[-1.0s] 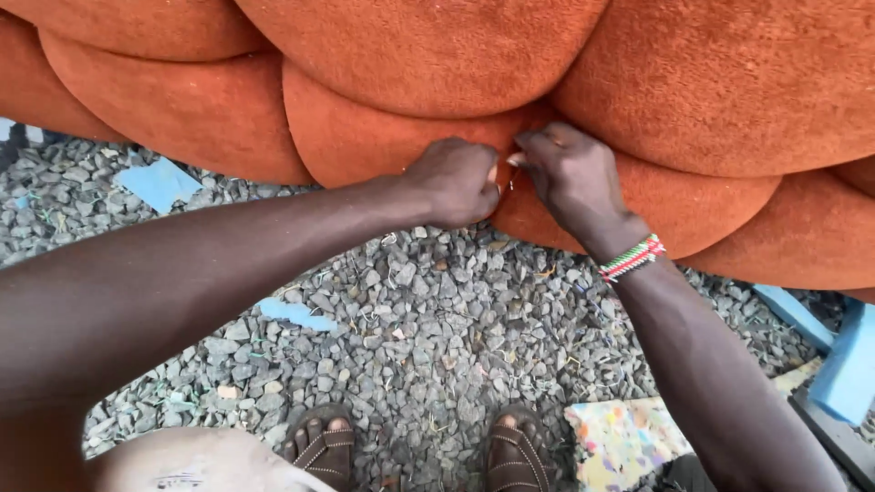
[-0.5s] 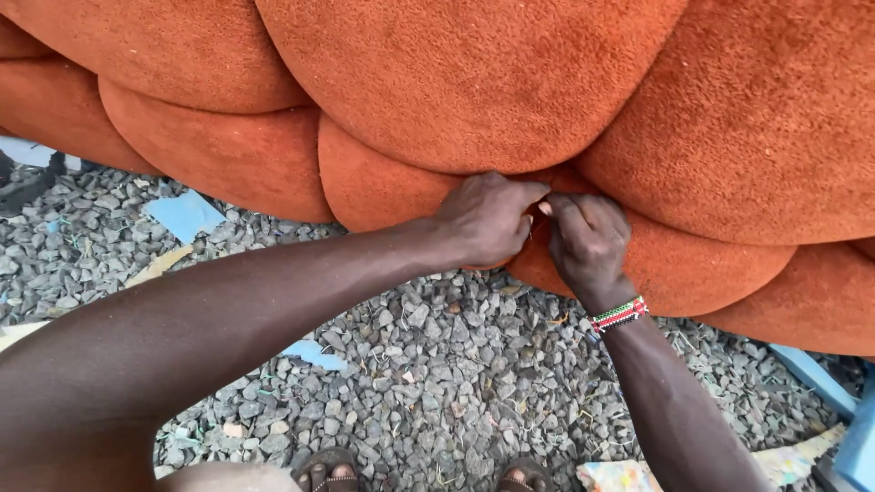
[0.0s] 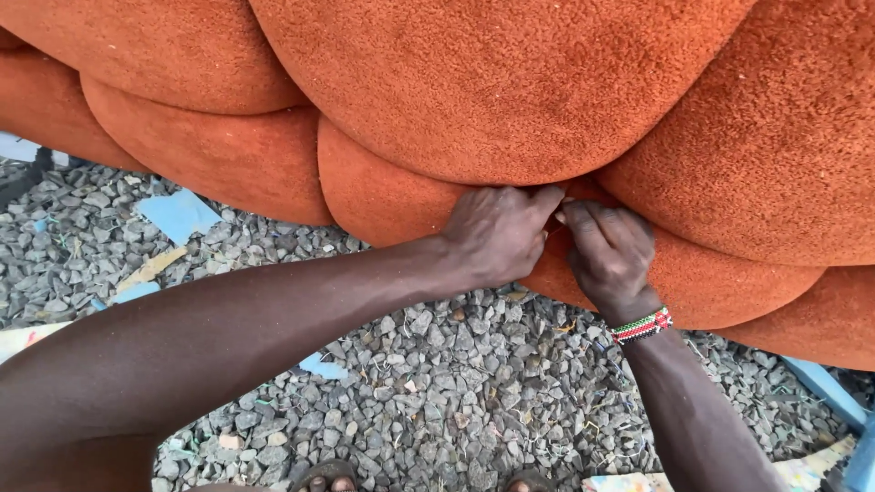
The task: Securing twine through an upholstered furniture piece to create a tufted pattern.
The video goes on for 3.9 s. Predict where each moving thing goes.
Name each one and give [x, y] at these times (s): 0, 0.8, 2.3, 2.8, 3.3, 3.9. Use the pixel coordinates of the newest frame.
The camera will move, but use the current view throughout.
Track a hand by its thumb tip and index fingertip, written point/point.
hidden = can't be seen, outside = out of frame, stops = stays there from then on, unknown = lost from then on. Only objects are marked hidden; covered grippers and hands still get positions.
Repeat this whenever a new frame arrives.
thin metal needle with twine: [561, 208] [568, 214] hidden [568, 198] [572, 202] [540, 233]
left hand: [533, 228]/[551, 202] [525, 238]/[534, 239] [529, 240]/[542, 204] [525, 237]/[545, 215] [518, 238]/[542, 224] [524, 249]/[547, 207]
right hand: [562, 217]/[560, 214] [580, 219]/[565, 218] [570, 225]/[578, 235] [578, 209]/[569, 205] [594, 209]/[581, 211] [563, 244]/[560, 218]

